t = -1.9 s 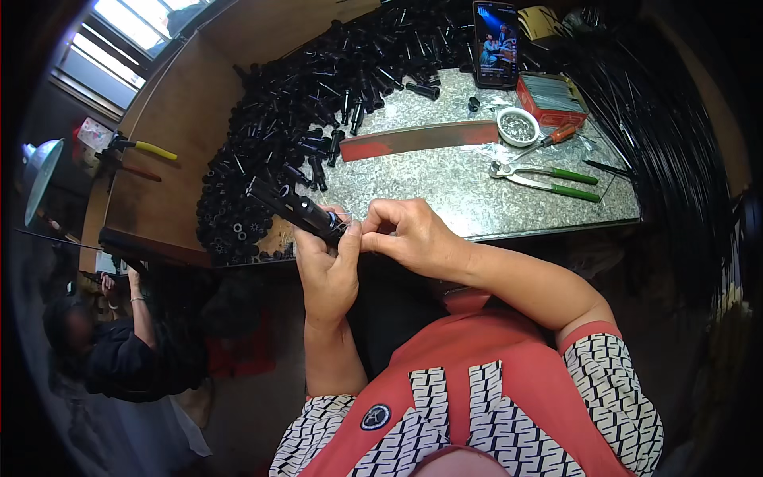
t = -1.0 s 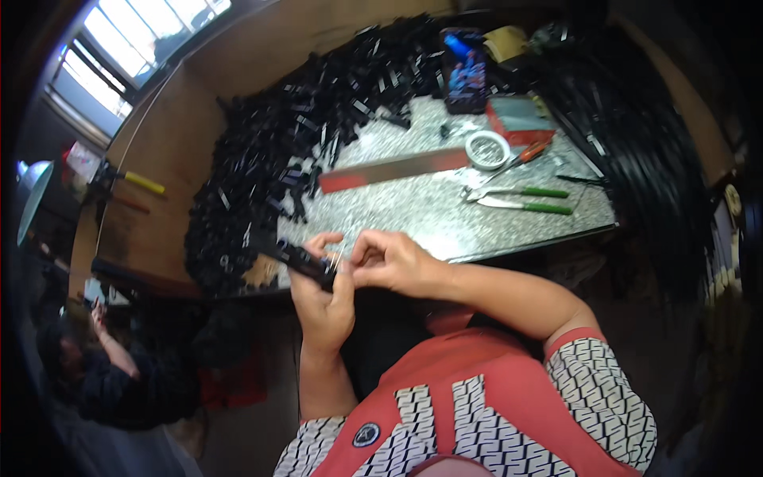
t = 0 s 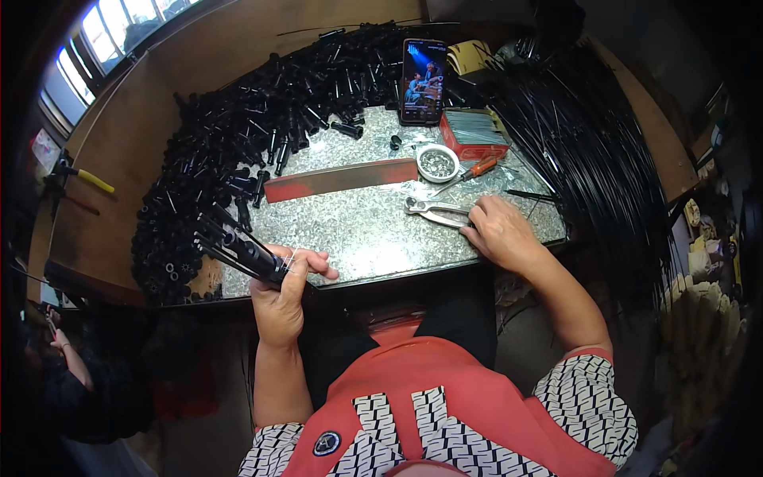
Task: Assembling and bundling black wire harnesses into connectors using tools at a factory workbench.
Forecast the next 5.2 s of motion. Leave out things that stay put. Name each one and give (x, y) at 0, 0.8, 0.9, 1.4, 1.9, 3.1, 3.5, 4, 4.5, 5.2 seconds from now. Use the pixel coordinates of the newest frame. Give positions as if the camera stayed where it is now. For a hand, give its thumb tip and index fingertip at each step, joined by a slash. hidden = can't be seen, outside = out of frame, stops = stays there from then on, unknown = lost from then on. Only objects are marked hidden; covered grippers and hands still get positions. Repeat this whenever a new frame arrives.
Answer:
bundle of black umbrella ribs with runner: (253, 256) (278, 277) (280, 277) (285, 280) (291, 277) (300, 270) (301, 273) (294, 275) (314, 279) (249, 279)
green-handled steel pincers: (455, 216) (400, 231) (394, 230) (386, 282) (385, 300) (386, 296) (392, 288) (394, 289) (405, 288) (400, 281)
left hand: (298, 258)/(295, 257) (326, 320)/(305, 251) (330, 319)/(304, 250) (331, 321)/(321, 263) (346, 311)/(328, 271) (336, 315)/(334, 265) (347, 314)/(336, 276) (332, 320)/(327, 251) (356, 326)/(326, 274) (252, 309)/(282, 279)
right hand: (468, 229)/(480, 219) (427, 227)/(433, 202) (420, 231)/(424, 204) (419, 287)/(421, 272) (401, 323)/(397, 287) (418, 315)/(409, 303) (414, 306)/(418, 296) (420, 311)/(427, 290) (453, 286)/(444, 260) (424, 316)/(424, 267)

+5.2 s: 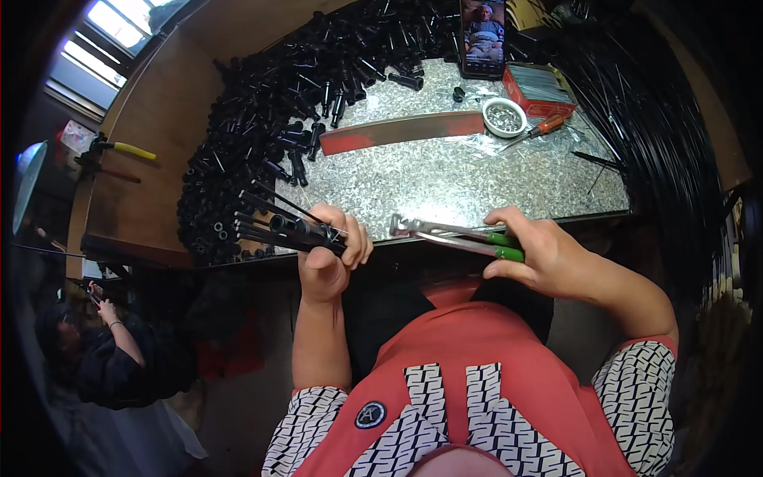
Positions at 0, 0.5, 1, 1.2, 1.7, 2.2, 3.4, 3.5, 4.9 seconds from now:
bundle of black umbrella ribs with runner: (304, 233) (316, 239) (355, 225) (361, 222) (363, 218) (369, 254) (387, 239) (393, 246) (405, 233)
green-handled steel pincers: (467, 238) (501, 177) (476, 203) (475, 209) (479, 212) (477, 262) (483, 274) (490, 280) (480, 244)
left hand: (307, 265)/(340, 232) (343, 273)/(354, 241) (408, 269)/(381, 237) (410, 260)/(385, 229) (415, 250)/(383, 226) (405, 297)/(388, 249) (416, 287)/(419, 232) (422, 293)/(425, 242) (440, 280)/(423, 234)
right hand: (489, 278)/(492, 225) (516, 229)/(541, 219) (504, 197)/(523, 176) (503, 200)/(528, 193) (521, 203)/(538, 210) (509, 279)/(523, 251) (517, 280)/(522, 281) (519, 281)/(525, 296) (528, 257)/(482, 220)

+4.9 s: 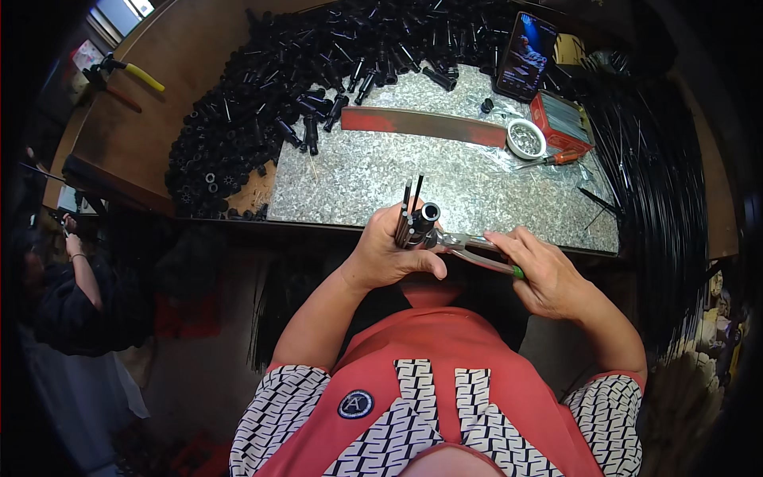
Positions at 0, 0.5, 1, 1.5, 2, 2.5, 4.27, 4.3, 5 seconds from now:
bundle of black umbrella ribs with runner: (416, 225) (405, 219) (376, 215) (377, 231) (373, 228) (382, 224) (417, 221) (416, 221) (353, 220)
green-handled steel pincers: (483, 253) (477, 254) (484, 222) (498, 122) (489, 116) (517, 106) (482, 191) (481, 191) (457, 183)
left hand: (443, 280)/(433, 231) (446, 266)/(431, 235) (423, 255)/(414, 209) (428, 264)/(406, 212) (423, 259)/(403, 204) (435, 259)/(411, 202) (454, 266)/(435, 195) (454, 266)/(435, 196) (388, 271)/(392, 187)
right hand: (524, 276)/(491, 230) (508, 276)/(482, 242) (495, 242)/(506, 228) (530, 144)/(531, 143) (515, 136)/(518, 135) (521, 140)/(525, 143) (441, 236)/(440, 232) (441, 235)/(439, 232) (437, 231)/(436, 233)

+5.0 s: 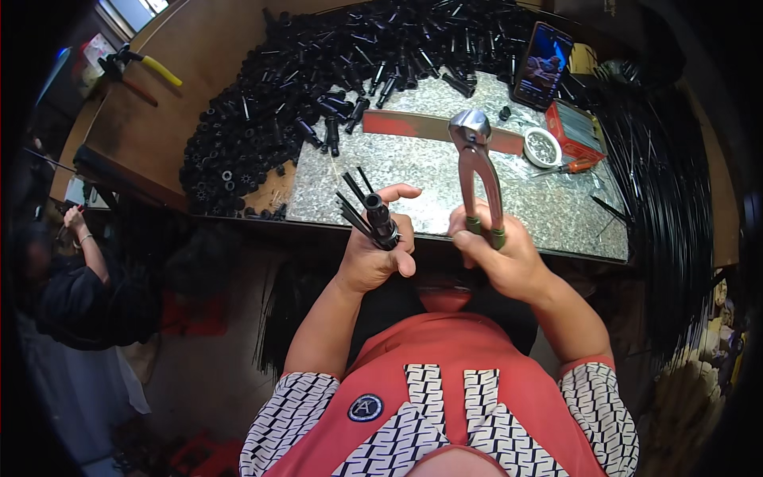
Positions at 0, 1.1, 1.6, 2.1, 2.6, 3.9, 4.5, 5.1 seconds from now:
bundle of black umbrella ribs with runner: (377, 222) (374, 223) (382, 229) (369, 231) (370, 239) (629, 252) (442, 242) (492, 254)
green-handled steel pincers: (479, 188) (469, 243) (470, 251) (471, 252) (467, 257) (575, 203) stops
left hand: (413, 274)/(415, 191) (422, 270)/(423, 218) (443, 269)/(421, 219) (429, 278)/(413, 217) (424, 251)/(414, 234) (448, 315)/(484, 311) (453, 187)/(445, 159) (491, 186)/(475, 184)
right hand: (459, 236)/(458, 237) (509, 249)/(482, 221) (512, 260)/(481, 226) (514, 259)/(483, 229) (507, 270)/(474, 236) (574, 262)/(577, 248) (432, 301)/(443, 277) (472, 242)/(488, 224)

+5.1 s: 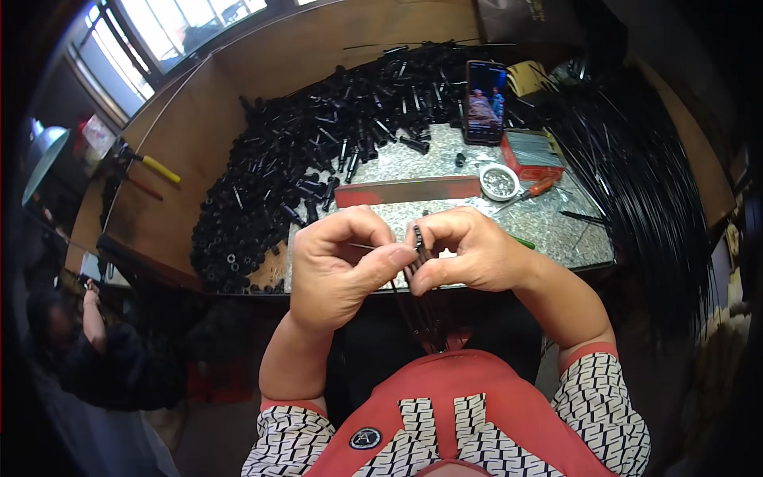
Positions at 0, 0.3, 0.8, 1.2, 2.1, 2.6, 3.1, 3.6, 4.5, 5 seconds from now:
bundle of black umbrella ribs with runner: (424, 298) (417, 303) (413, 267) (426, 258) (418, 272) (423, 269) (415, 271) (424, 279) (404, 259) (411, 271)
round black plastic notch cap: hidden hidden hidden hidden (360, 196) (381, 193) (377, 199) (382, 215) (368, 188) (376, 223)
left hand: (404, 248)/(390, 250) (413, 246)/(416, 238) (331, 200)/(335, 187) (279, 250)/(277, 245) (357, 211)/(356, 180) (379, 218)/(377, 178) (374, 215)/(377, 187) (375, 230)/(381, 191) (380, 208)/(366, 174) (390, 242)/(386, 205)
right hand: (412, 291)/(427, 274) (424, 279)/(430, 263) (415, 230)/(413, 219) (425, 205)/(427, 203) (400, 238)/(402, 229) (401, 235)/(403, 227) (393, 233)/(398, 239) (398, 239)/(391, 256) (384, 235)/(397, 228) (388, 260)/(421, 251)

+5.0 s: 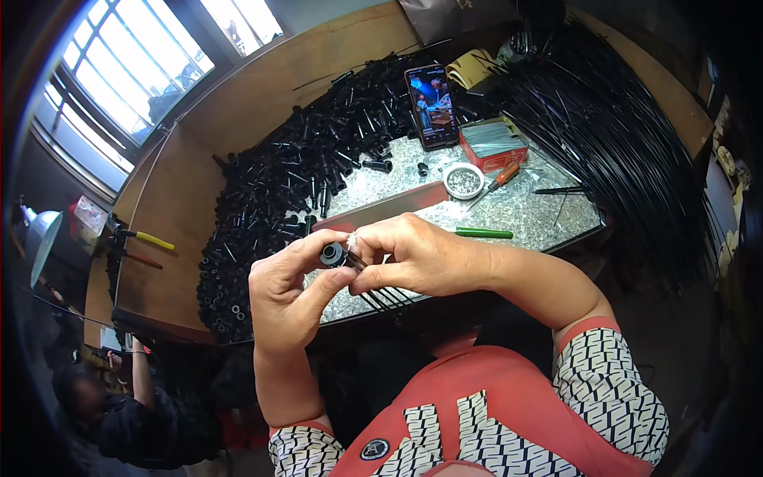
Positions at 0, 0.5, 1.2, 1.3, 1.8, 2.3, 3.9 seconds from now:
bundle of black umbrella ribs with runner: (377, 290) (379, 291) (365, 284) (366, 283) (363, 304) (368, 306) hidden
green-handled steel pincers: (465, 235) (465, 235) (465, 235) (465, 235) (433, 240) (435, 229) (439, 263)
round black plastic notch cap: (334, 254) (340, 260) (348, 272) (349, 273) (343, 293) (355, 298) (364, 304)
left hand: (350, 268)/(339, 235) (353, 268)/(348, 244) (367, 265)/(354, 258) (367, 266)/(355, 260) (366, 280)/(317, 246) (373, 285)/(339, 254) (415, 307)/(371, 272)
right hand: (355, 284)/(385, 268) (357, 288)/(382, 271) (377, 288)/(382, 284) (377, 289)/(384, 284) (457, 257)/(466, 241) (468, 245)/(480, 237) (483, 244)/(477, 224)

